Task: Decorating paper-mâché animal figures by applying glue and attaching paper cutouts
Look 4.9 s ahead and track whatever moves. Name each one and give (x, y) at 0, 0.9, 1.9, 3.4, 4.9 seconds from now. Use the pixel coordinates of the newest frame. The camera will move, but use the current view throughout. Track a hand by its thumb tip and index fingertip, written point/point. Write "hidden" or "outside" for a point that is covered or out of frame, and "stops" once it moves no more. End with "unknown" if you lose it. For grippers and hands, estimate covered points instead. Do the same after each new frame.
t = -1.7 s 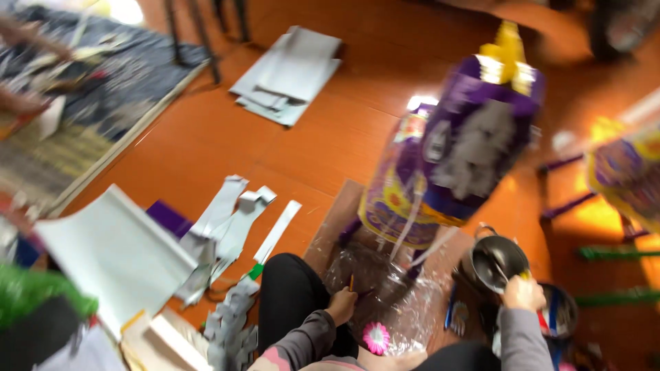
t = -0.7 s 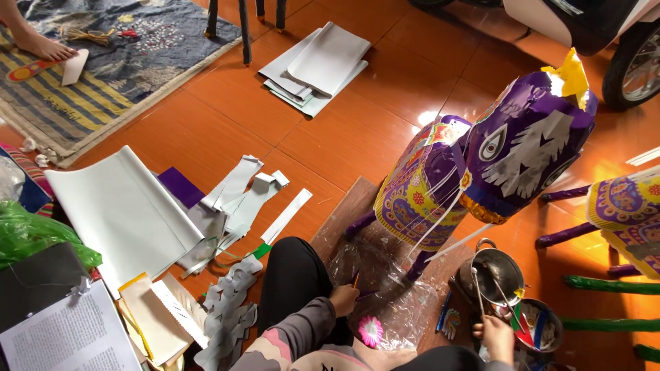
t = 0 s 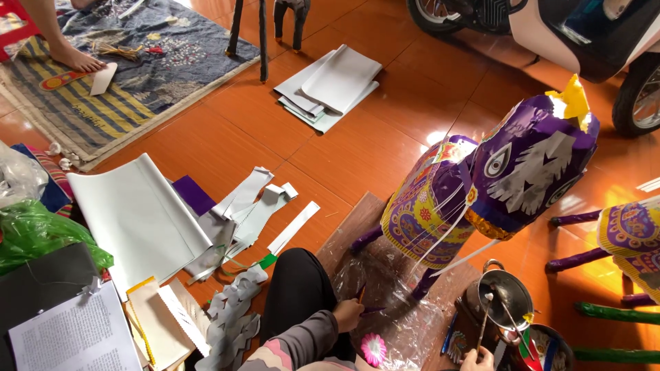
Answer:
thin wooden glue stick: (484, 325) (481, 324) (433, 326) (378, 269) (373, 278)
purple pointed paper ear: (361, 295) (359, 297) (362, 283) (345, 220) (344, 233)
left hand: (363, 317)/(362, 313) (361, 317)/(360, 316) (363, 287)/(360, 289) (350, 234)/(356, 236) (347, 244)/(349, 250)
right hand: (474, 349)/(478, 344) (474, 352)/(475, 346) (433, 347)/(433, 338) (400, 302)/(395, 291) (397, 311)/(394, 300)

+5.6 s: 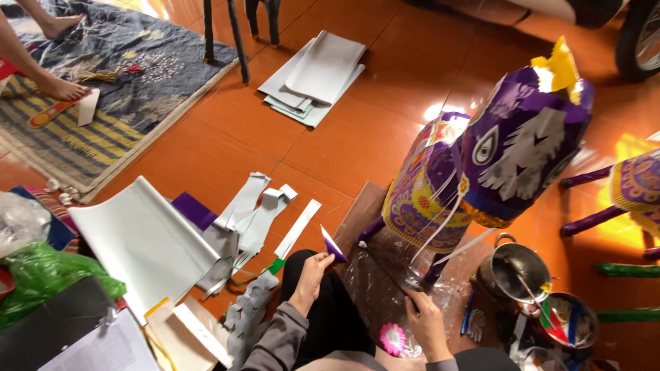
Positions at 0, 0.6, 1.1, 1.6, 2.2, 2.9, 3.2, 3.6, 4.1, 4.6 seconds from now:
thin wooden glue stick: (386, 271) (385, 271) (379, 279) (379, 281) (379, 284) (377, 285) (379, 286) (376, 288) (379, 285) (373, 283)
purple pointed paper ear: (333, 246) (336, 248) (337, 246) (342, 248) (342, 245) (345, 248) (347, 249) (346, 249) (346, 250) (339, 246)
left hand: (335, 255)/(333, 262) (337, 256)/(336, 263) (340, 257)/(340, 262) (344, 259)/(344, 264) (342, 255)/(337, 264) (346, 259)/(341, 267) (347, 258)/(338, 267) (347, 260)/(333, 267) (346, 260)/(341, 268) (342, 255)/(340, 265)
right hand: (407, 300)/(404, 291) (408, 302)/(405, 292) (406, 305)/(402, 298) (405, 308)/(402, 300) stops

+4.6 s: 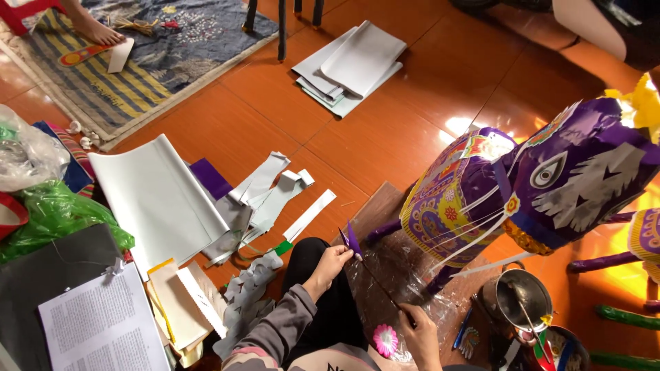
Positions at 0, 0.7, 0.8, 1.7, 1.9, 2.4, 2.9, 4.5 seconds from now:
thin wooden glue stick: (378, 282) (385, 285) (386, 285) (385, 284) (381, 283) (387, 284) (387, 287) (523, 351)
right hand: (402, 314)/(400, 305) (403, 314)/(401, 307) (404, 314)/(402, 307) (404, 315)/(402, 307) (402, 316)/(398, 309) (405, 318)/(400, 311) (403, 320)/(398, 313) outside/(526, 369)

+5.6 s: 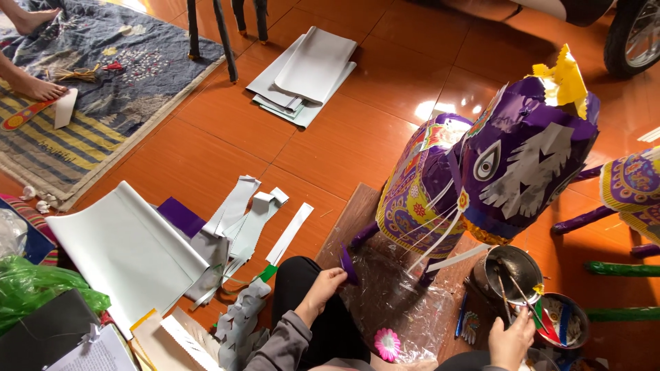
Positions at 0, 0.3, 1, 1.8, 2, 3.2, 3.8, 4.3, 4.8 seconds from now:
purple pointed paper ear: (349, 266) (371, 290) (387, 310) (399, 313) (397, 315) (518, 294) (576, 270) (597, 236) (625, 124)
purple pointed paper ear: hidden hidden (379, 302) (385, 304) (386, 303) (317, 228) (304, 208) (316, 170) (509, 88)
left hand: (348, 274)/(346, 282) (368, 296)/(364, 302) (381, 319)/(377, 325) (382, 331)/(384, 329) (383, 331)/(385, 330) (321, 244)/(320, 221) (312, 224)/(308, 200) (324, 185)/(318, 169) (492, 98)/(527, 68)
right hand: (500, 318)/(524, 307) (453, 312)/(458, 296) (392, 329)/(386, 309) (390, 329)/(395, 332) (391, 332)/(395, 331) (499, 303)/(500, 303) (551, 285)/(553, 282) (569, 252)/(578, 249) (626, 121)/(622, 143)

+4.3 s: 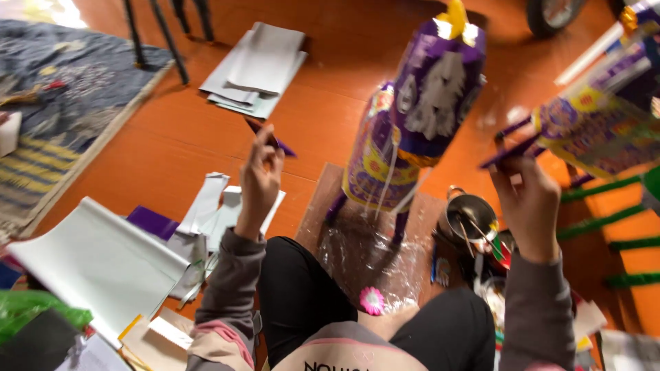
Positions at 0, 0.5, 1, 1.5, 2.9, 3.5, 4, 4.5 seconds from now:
purple pointed paper ear: (511, 151) (501, 44) (494, 35) (493, 44) hidden (499, 40) (492, 35) (491, 29)
purple pointed paper ear: (270, 138) (408, 26) (418, 21) (419, 20) hidden (419, 11) (413, 8) (419, 4)
left hand: (281, 152)/(272, 137) (399, 39)/(414, 4) (409, 42)/(432, 2) (412, 35)/outside (408, 72)/(406, 73) (425, 60)/(462, 21) (421, 56)/(441, 3) (429, 43)/(461, 5)
right hand: (493, 169)/(500, 166) (501, 41)/(503, 61) (484, 35)/(489, 61) (482, 71)/(493, 81) (481, 82)/(467, 58) (475, 88)/(459, 79) (470, 88)/(470, 63) (481, 88)/(470, 72)

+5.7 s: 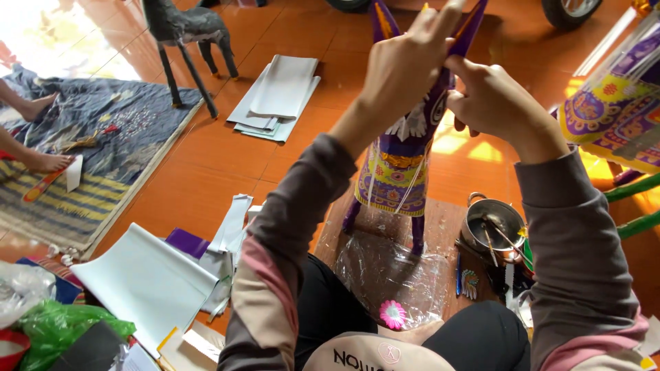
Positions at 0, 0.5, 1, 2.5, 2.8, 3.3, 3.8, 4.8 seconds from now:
pink paper flower: hidden hidden hidden (395, 296) (393, 301) (426, 275) (421, 266) (368, 265)
pink paper flower: hidden hidden hidden hidden hidden (380, 300) (396, 309) (396, 309)
left hand: (432, 46)/(454, 9) (442, 49)/outside (435, 53)/(460, 2) (382, 304)/(381, 299) (383, 310)/(382, 308) (384, 304)/(383, 297) (387, 297)/(385, 284) (355, 276)/(358, 275)
right hand: (458, 100)/(430, 64) (459, 97)/(432, 65) (452, 94)/(444, 64) (390, 307)/(386, 305) (385, 308)/(384, 306) (421, 289)/(420, 288) (433, 282)/(412, 280) (457, 267)/(457, 265)

